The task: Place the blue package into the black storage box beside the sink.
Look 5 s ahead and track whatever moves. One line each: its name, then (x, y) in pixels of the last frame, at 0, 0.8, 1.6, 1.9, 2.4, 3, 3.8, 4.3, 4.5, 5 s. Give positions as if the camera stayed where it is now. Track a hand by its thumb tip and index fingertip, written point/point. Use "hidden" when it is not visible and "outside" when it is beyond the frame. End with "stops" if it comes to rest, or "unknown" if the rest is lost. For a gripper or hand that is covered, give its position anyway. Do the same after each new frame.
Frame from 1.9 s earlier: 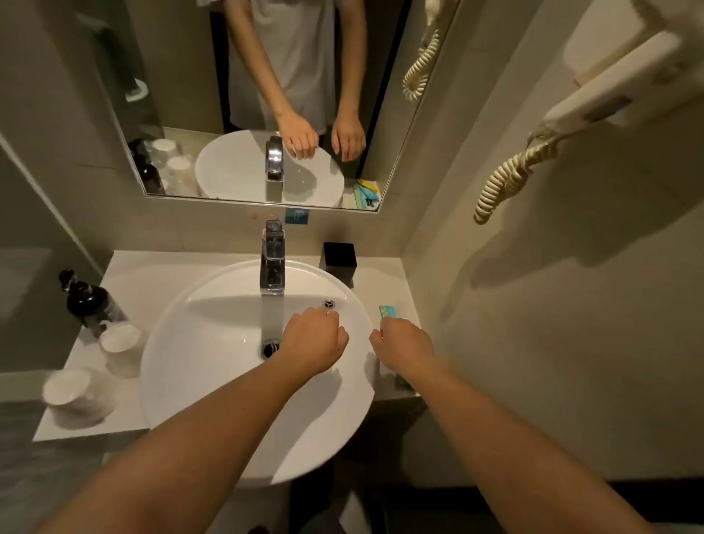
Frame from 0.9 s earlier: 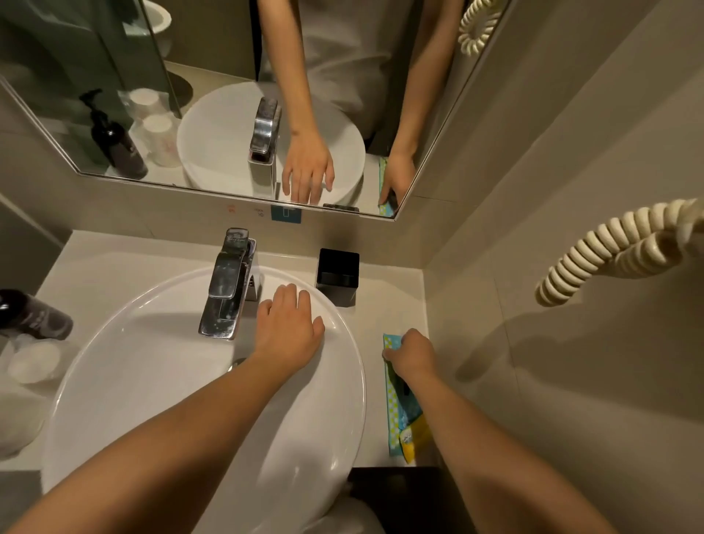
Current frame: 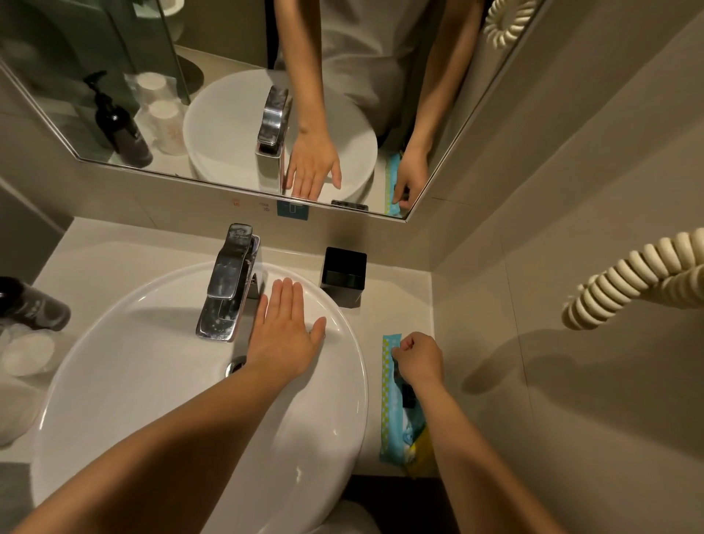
long blue package with yellow dots: (393, 399) (375, 219) (339, 238) stops
translucent white packet with black label: (408, 395) (408, 395) (408, 395) (408, 395) (402, 365) (407, 364) (363, 233) (356, 240) (354, 247) (357, 242)
right hand: (400, 350)/(403, 355) (399, 204)/(397, 203) (351, 222)/(350, 218) (373, 248)/(374, 243) (403, 361)/(415, 360) (414, 341)/(417, 357) (373, 219)/(374, 229) (363, 231)/(363, 241) (364, 233)/(360, 236) (388, 253)/(391, 244)

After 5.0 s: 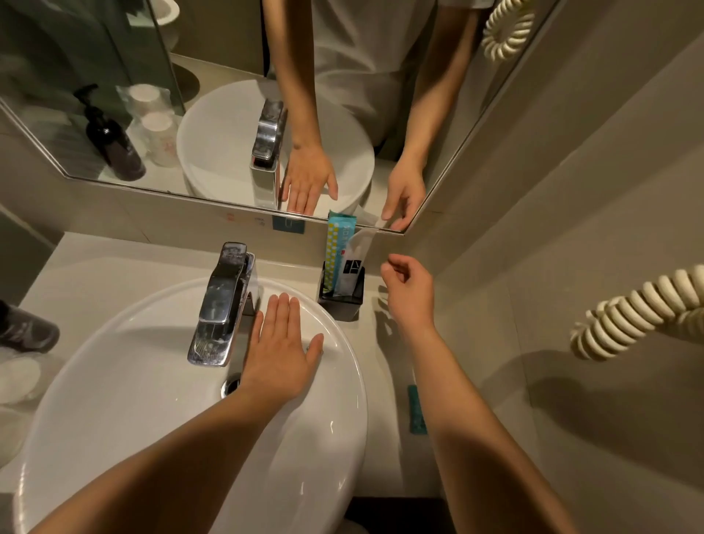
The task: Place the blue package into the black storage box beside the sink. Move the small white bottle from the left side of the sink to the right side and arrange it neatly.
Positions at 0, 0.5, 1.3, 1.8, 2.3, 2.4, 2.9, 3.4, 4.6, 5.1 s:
small blue sachet: (417, 410) (416, 392) (398, 408) (368, 274) (340, 282) (340, 285) stops
left hand: (319, 331)/(290, 295) (319, 333)/(290, 296) (318, 333)/(290, 297) (318, 332)/(290, 295) (318, 332)/(290, 294) (318, 331)/(290, 293) (318, 331)/(290, 293) (318, 331)/(290, 295) (275, 415)/(258, 352) (124, 484)/(88, 420)
right hand: (386, 267)/(389, 258) (410, 383)/(424, 385) (415, 389)/(415, 398) (389, 268)/(385, 275) (355, 271)/(353, 273) (354, 273)/(353, 273) (353, 277)/(356, 274) (356, 280)/(360, 279) (278, 415)/(307, 351) (148, 481)/(172, 399)

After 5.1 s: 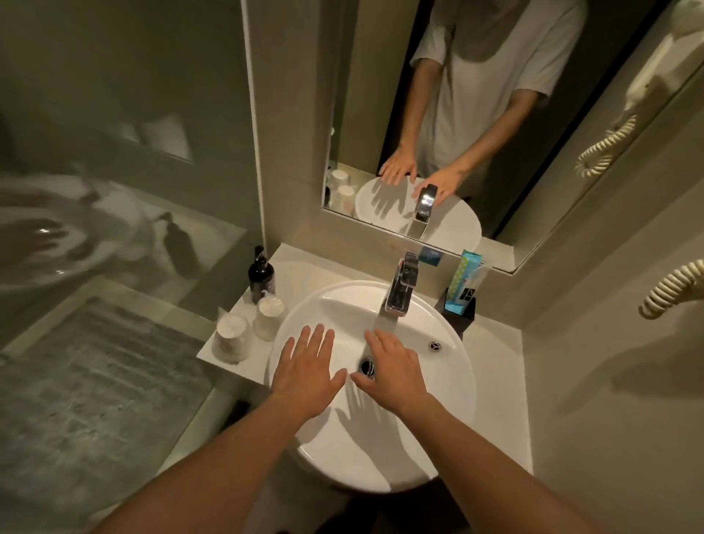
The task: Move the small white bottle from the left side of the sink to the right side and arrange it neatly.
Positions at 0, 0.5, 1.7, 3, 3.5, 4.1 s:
white plastic-wrapped cup: (232, 336) (232, 336) (234, 334) (219, 305) (283, 275) (425, 278)
left hand: (344, 363)/(329, 324) (259, 356)/(232, 326) (235, 341)/(220, 326) (210, 315)/(202, 289) (275, 285)/(274, 255) (417, 284)/(425, 258)
right hand: (352, 370)/(367, 330) (282, 352)/(289, 313) (241, 334)/(233, 314) (222, 311)/(219, 288) (286, 281)/(284, 257) (430, 288)/(430, 258)

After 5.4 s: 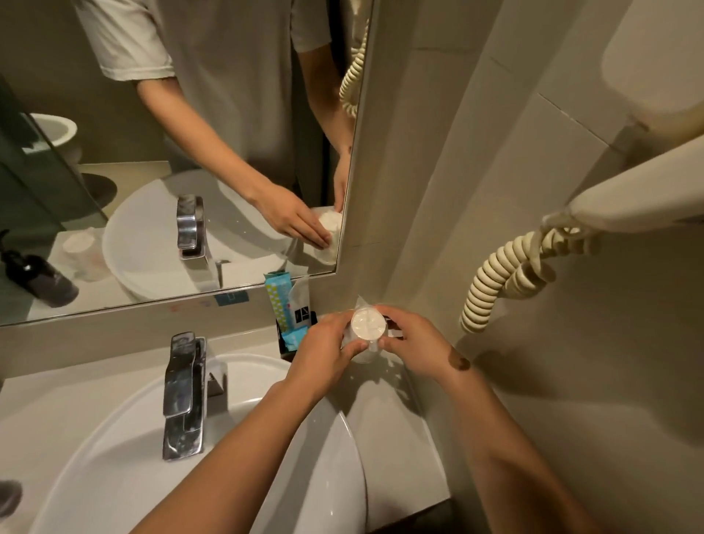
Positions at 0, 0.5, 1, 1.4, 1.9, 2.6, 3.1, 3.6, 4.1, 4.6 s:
left hand: (367, 342)/(363, 312) (369, 340)/(366, 314) (363, 334)/(361, 311) (359, 331)/(359, 308) (358, 329)/(357, 306) (359, 338)/(352, 305) (318, 410)/(304, 366) outside/(165, 499) outside outside
right hand: (377, 344)/(365, 313) (381, 342)/(368, 314) (379, 337)/(363, 311) (375, 339)/(361, 312) (371, 338)/(362, 311) (384, 334)/(382, 306) (357, 396)/(356, 355) (210, 520)/(202, 469) outside/(19, 533) outside

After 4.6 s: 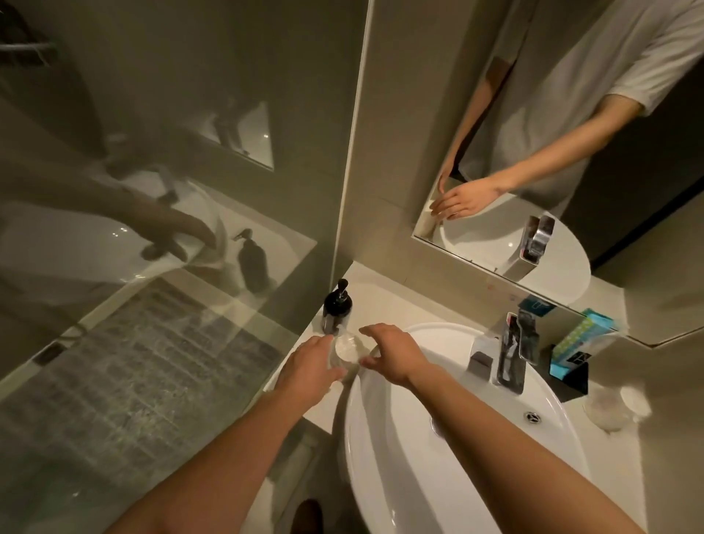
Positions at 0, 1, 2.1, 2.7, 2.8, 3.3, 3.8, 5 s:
white plastic-wrapped cup: (349, 352) (337, 341) (622, 400) (696, 446) (692, 449) (655, 453) (635, 454) (633, 453)
left hand: (344, 368)/(332, 341) (340, 353)/(330, 324) (643, 416)/(627, 390) outside (700, 466)/(702, 430) (662, 466)/(663, 437) (638, 468)/(640, 439) (625, 459)/(619, 422)
right hand: (360, 360)/(362, 329) (344, 350)/(342, 330) (644, 421)/(642, 389) outside (703, 470)/outside (657, 471)/(665, 445) (637, 468)/(644, 446) (639, 469)/(665, 449)

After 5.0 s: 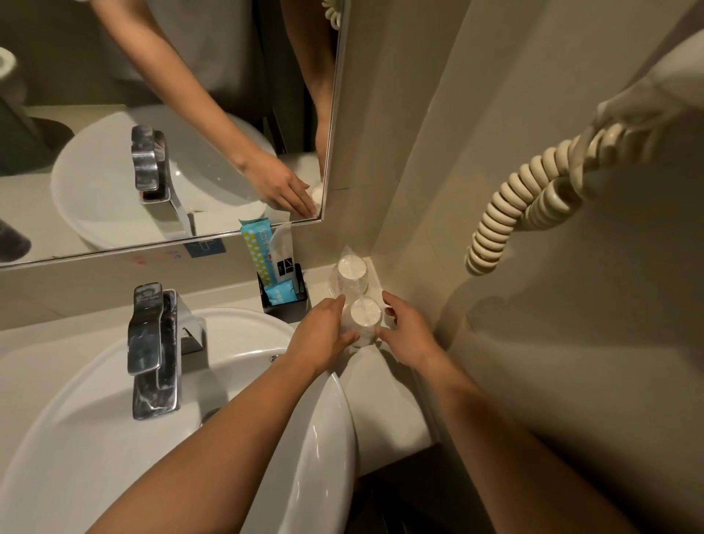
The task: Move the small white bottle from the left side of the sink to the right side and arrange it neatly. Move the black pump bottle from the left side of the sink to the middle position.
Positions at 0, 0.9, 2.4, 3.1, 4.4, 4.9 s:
black pump bottle: outside outside outside outside (77, 313) (104, 306)
left hand: (358, 334)/(344, 300) (261, 435)/(234, 384) outside outside (67, 339)/(52, 309) (92, 329)/(80, 303)
right hand: (374, 330)/(386, 293) (269, 440)/(260, 362) outside outside (64, 324)/(74, 302) (95, 315)/(102, 297)

